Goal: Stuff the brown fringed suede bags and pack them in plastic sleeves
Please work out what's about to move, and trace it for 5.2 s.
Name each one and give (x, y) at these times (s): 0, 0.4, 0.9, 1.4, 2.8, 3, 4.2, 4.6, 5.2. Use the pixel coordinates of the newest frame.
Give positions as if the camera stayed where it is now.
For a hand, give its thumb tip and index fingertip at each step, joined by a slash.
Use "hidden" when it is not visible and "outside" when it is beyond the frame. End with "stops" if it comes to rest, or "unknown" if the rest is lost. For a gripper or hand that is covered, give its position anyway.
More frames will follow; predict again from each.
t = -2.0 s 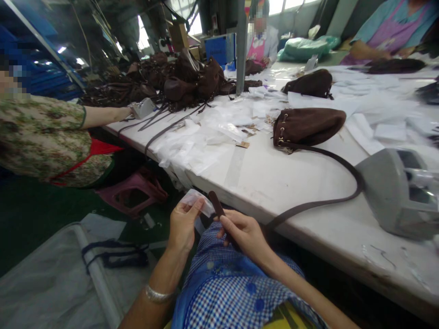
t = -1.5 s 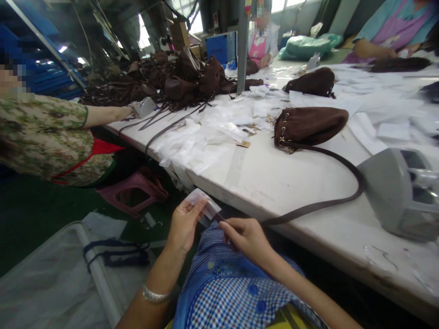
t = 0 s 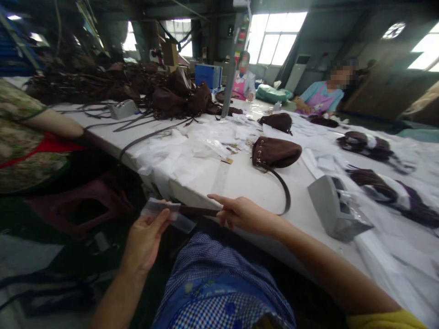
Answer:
long translucent plastic sleeve: (163, 210) (159, 212) (175, 211) (203, 207) (225, 189) (224, 186) (231, 176) (219, 193) (216, 184)
left hand: (175, 210)/(168, 202) (172, 213)/(166, 207) (195, 211)/(190, 204) (198, 211)/(198, 210) (230, 185)/(224, 192) (229, 180)/(225, 185) (233, 173)/(229, 180) (209, 195)/(204, 210) (208, 188)/(200, 200)
right hand: (220, 216)/(205, 196) (208, 217)/(193, 195) (215, 212)/(202, 191) (214, 210)/(211, 215) (240, 185)/(231, 182) (242, 186)/(230, 179) (235, 178)/(229, 178) (245, 180)/(248, 186) (240, 174)/(240, 179)

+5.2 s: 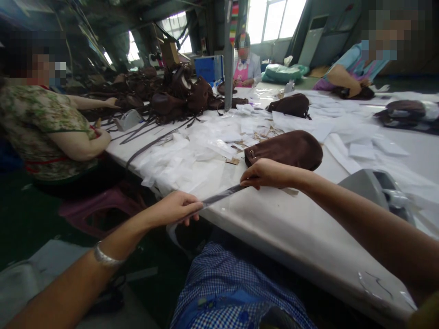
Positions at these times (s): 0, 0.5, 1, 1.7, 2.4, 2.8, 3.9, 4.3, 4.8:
brown suede bag with long strap: (285, 151) (283, 154) (284, 159) (284, 163) (291, 155) (293, 155) (292, 154) (292, 157) (290, 158)
long translucent plastic sleeve: (215, 198) (226, 186) (224, 192) (232, 191) (232, 201) (235, 206) (240, 213) (241, 214) (250, 212)
left hand: (205, 205)/(199, 218) (230, 184)/(227, 196) (225, 193)/(219, 203) (230, 192)/(222, 202) (227, 206)/(224, 215) (238, 213)/(231, 217) (230, 233)/(223, 239) (231, 230)/(221, 234) (239, 229)/(231, 231)
right hand: (243, 184)/(245, 188) (232, 183)/(230, 180) (251, 191)/(242, 185) (238, 195)/(234, 191) (257, 192)/(255, 194) (245, 211)/(241, 206) (280, 193)/(273, 195) (257, 207)/(247, 194) (270, 218)/(262, 199)

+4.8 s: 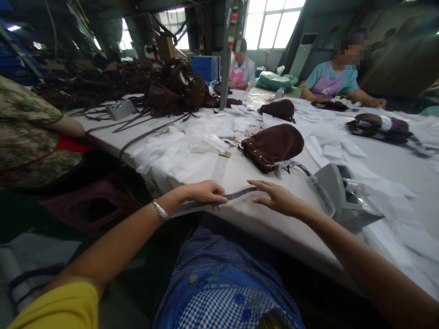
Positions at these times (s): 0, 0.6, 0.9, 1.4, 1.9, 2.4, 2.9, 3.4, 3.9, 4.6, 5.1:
long translucent plastic sleeve: (238, 193) (255, 190) (288, 199) (248, 213) (244, 216) (244, 218) (247, 222) (245, 217) (248, 218) (245, 216) (251, 222)
left hand: (229, 204)/(221, 208) (243, 182)/(245, 181) (233, 173)/(228, 181) (220, 168)/(220, 167) (229, 168)/(229, 167) (234, 170)/(235, 170) (229, 175)/(230, 177) (229, 176)/(231, 177) (230, 176)/(230, 176) (227, 175)/(227, 177) (235, 177)/(232, 179)
right hand: (255, 198)/(249, 184) (262, 200)/(266, 206) (250, 207)/(247, 206) (257, 216)/(251, 210) (248, 171)/(247, 161) (247, 172)/(243, 164) (244, 180)/(239, 170) (241, 184)/(236, 184) (239, 183)/(234, 184) (236, 181)/(233, 177) (234, 186)/(234, 179)

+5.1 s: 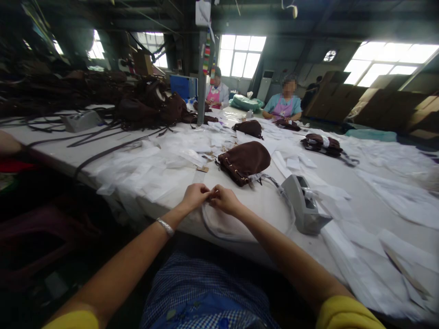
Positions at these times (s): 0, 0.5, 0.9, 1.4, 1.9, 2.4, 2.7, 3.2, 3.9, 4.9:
long translucent plastic sleeve: (230, 238) (232, 234) (227, 229) (228, 233) (231, 232) (230, 233) (229, 229) (225, 223) (227, 219) (227, 215)
left hand: (213, 192)/(210, 194) (215, 196)/(216, 192) (215, 193)/(211, 195) (214, 198)/(212, 198) (215, 197)/(214, 199) (216, 201)/(216, 199) (218, 201)/(218, 199) (220, 200)/(222, 199) (225, 199)/(224, 198) (226, 202)/(230, 200)
right hand: (211, 202)/(211, 195) (222, 201)/(216, 200) (219, 203)/(218, 204) (226, 201)/(218, 200) (219, 202)/(215, 203) (221, 203)/(217, 204) (224, 208)/(219, 207) (227, 208)/(224, 208) (227, 212)/(225, 210) (234, 213)/(228, 208)

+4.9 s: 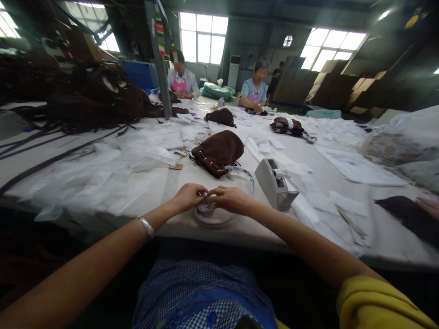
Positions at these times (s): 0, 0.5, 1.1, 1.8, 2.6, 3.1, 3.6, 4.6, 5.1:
long translucent plastic sleeve: (206, 211) (205, 206) (206, 207) (201, 214) (203, 206) (203, 207) (202, 198) (200, 194) (193, 194)
left hand: (205, 198)/(209, 194) (205, 199)/(205, 197) (206, 196)/(207, 194) (202, 203)/(211, 199) (198, 202)/(202, 193) (201, 201)/(208, 197) (198, 199)/(199, 188) (198, 197)/(200, 195) (192, 200)/(191, 194)
right hand: (213, 208)/(206, 204) (208, 210)/(210, 207) (208, 211)/(208, 210) (213, 215)/(204, 214) (215, 214)/(209, 208) (213, 212)/(207, 209) (204, 213)/(201, 204) (204, 209)/(196, 207) unknown

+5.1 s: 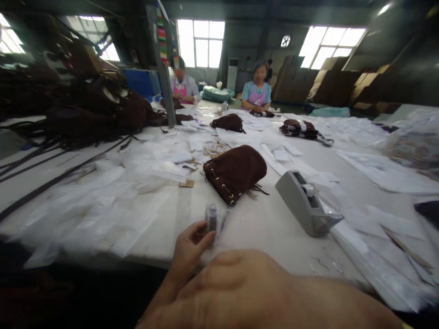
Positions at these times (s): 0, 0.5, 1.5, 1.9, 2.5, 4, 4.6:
brown suede bag with long strap: (235, 172) (237, 164) (240, 167) (251, 173) (255, 176) stops
long translucent plastic sleeve: (215, 222) (215, 221) (217, 212) (231, 219) (227, 222) (241, 219) (246, 222)
small brown cardboard strip: hidden hidden (228, 193) (243, 218) (239, 228) (243, 227) (240, 237)
left hand: (216, 232)/(213, 221) (216, 232)/(214, 227) (211, 217)/(213, 210) (231, 229)/(228, 215) (227, 234)/(223, 222) (242, 230)/(221, 204) (243, 236)/(232, 229)

